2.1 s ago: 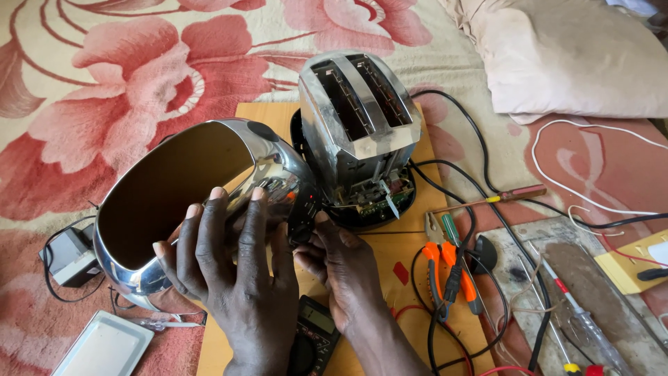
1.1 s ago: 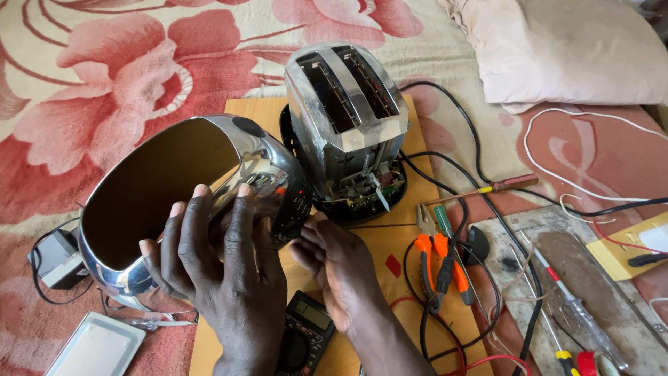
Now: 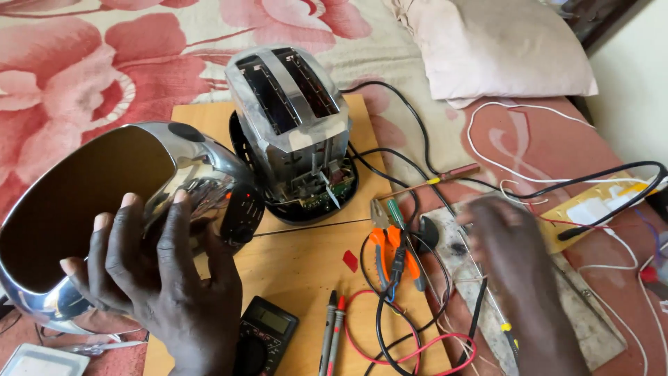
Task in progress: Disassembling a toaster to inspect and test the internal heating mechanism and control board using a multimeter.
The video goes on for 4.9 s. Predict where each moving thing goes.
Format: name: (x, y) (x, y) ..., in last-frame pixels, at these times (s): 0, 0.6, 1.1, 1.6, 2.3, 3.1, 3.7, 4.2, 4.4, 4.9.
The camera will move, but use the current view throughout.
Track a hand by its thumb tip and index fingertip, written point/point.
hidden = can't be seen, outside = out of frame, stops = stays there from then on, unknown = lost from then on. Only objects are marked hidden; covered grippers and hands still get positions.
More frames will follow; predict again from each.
chrome toaster shell with black control panel: (127, 225) (141, 222) (141, 222) (139, 223) (127, 220) stops
left hand: (194, 218)/(186, 201) (203, 220)/(187, 203) (204, 215)/(188, 200) (198, 216)/(185, 200) (194, 213)/(183, 199) (198, 216)/(143, 200) stops
right hand: (475, 213)/(455, 217) (512, 215)/(545, 210) (523, 215)/(544, 206) (401, 220)/(404, 235) (248, 248)/(243, 235) (256, 229)/(254, 245) (239, 250)/(248, 242) (261, 243)/(252, 234) (266, 225)/(252, 223) (255, 215)/(243, 224)

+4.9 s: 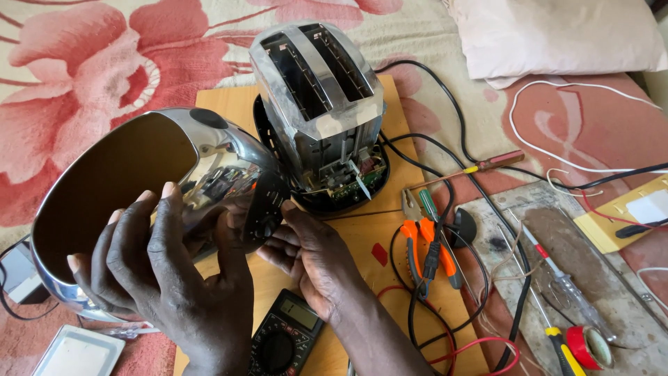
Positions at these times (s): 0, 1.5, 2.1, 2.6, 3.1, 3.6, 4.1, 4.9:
right hand: (284, 206)/(272, 215) (282, 201)/(264, 218) (278, 198)/(254, 213) (290, 219)/(280, 220) (285, 221)/(271, 238) (281, 229)/(276, 228) (275, 233)/(277, 234) (280, 217)/(263, 242)

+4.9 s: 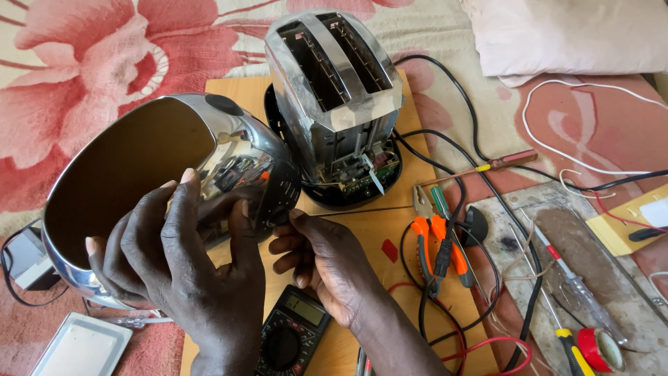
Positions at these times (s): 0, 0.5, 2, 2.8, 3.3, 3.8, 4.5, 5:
left hand: (231, 195)/(190, 179) (234, 194)/(191, 180) (235, 198)/(191, 180) (231, 194)/(189, 178) (228, 195)/(191, 180) (232, 195)/(192, 181) (229, 191)/(188, 179) (225, 200)/(164, 177)
right hand: (292, 209)/(275, 234) (277, 231)/(287, 231) (301, 218)/(289, 229) (277, 225)/(289, 218) (303, 205)/(290, 203) (299, 196)/(283, 201) (304, 197)/(284, 202) (297, 208)/(284, 211)

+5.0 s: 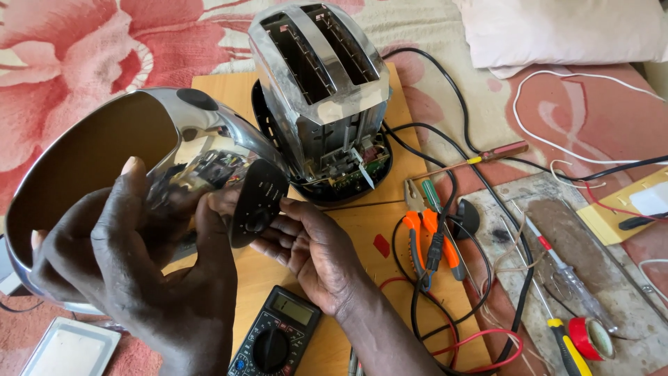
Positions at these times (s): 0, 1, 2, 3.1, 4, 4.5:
left hand: (207, 196)/(139, 173) (200, 186)/(106, 168) (203, 182)/(105, 171) (220, 181)/(147, 176) (281, 219)/(301, 244) (258, 237)/(241, 235)
right hand: (284, 203)/(272, 207) (282, 200)/(256, 199) (280, 202)/(258, 203) (284, 202)/(261, 202) (283, 204)/(293, 222) (284, 203)/(272, 215)

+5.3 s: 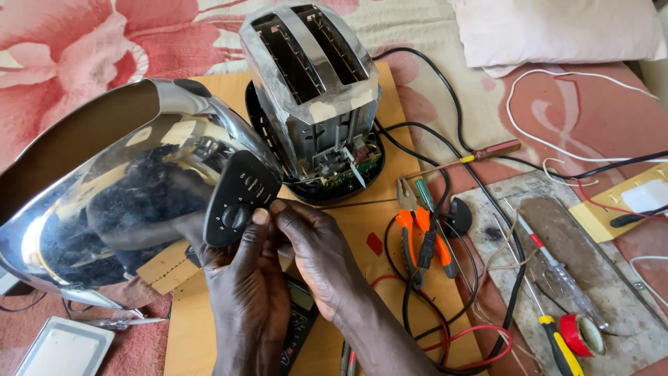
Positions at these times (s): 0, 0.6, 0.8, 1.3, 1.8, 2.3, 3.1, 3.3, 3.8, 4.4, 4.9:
left hand: (251, 214)/(226, 206) (262, 203)/(229, 186) (267, 200)/(232, 181) (274, 201)/(230, 175) (280, 203)/(230, 176) (279, 233)/(257, 235) (274, 237)/(268, 243) (277, 237)/(265, 242) (275, 236)/(266, 239) (259, 235)/(254, 223) (183, 257)/(204, 247)
right hand: (271, 208)/(260, 223) (272, 206)/(252, 207) (272, 212)/(255, 202) (334, 218)/(324, 207) (480, 182)/(469, 170) (285, 215)/(283, 201) (267, 194)/(266, 188) (265, 194)/(263, 190) (264, 197)/(262, 194) (271, 194)/(268, 196) (273, 189)/(268, 186)

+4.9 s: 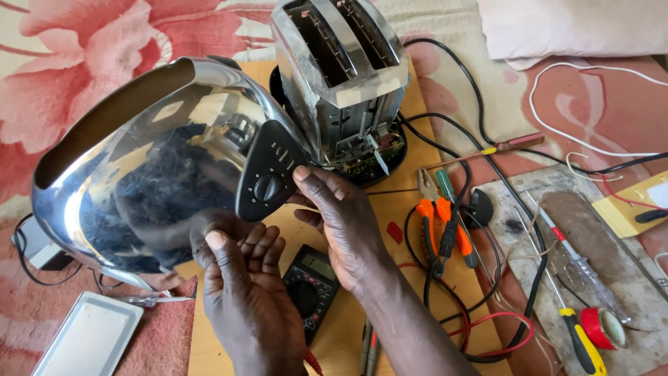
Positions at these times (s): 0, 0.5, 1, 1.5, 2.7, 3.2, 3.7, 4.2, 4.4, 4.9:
chrome toaster shell with black control panel: (167, 171) (167, 171) (164, 171) (165, 173) (237, 169) (228, 167) (217, 172) (194, 177) (189, 176) (179, 174)
left hand: (214, 238)/(233, 229) (237, 224)/(242, 237) (228, 228)/(243, 225) (233, 231)/(223, 211) (239, 225)/(259, 223) (232, 227)/(254, 227) (230, 227)/(255, 221) (227, 227)/(247, 229) (227, 229)/(249, 225) (229, 226)/(250, 215)
right hand: (302, 174)/(294, 172) (302, 173)/(291, 174) (302, 178)/(290, 180) (598, 137)/(558, 149) (577, 189)/(628, 194) (583, 194)/(632, 193) (635, 159)/(601, 187) (314, 189)/(294, 191) (301, 182)/(286, 178) (292, 172)/(282, 180)

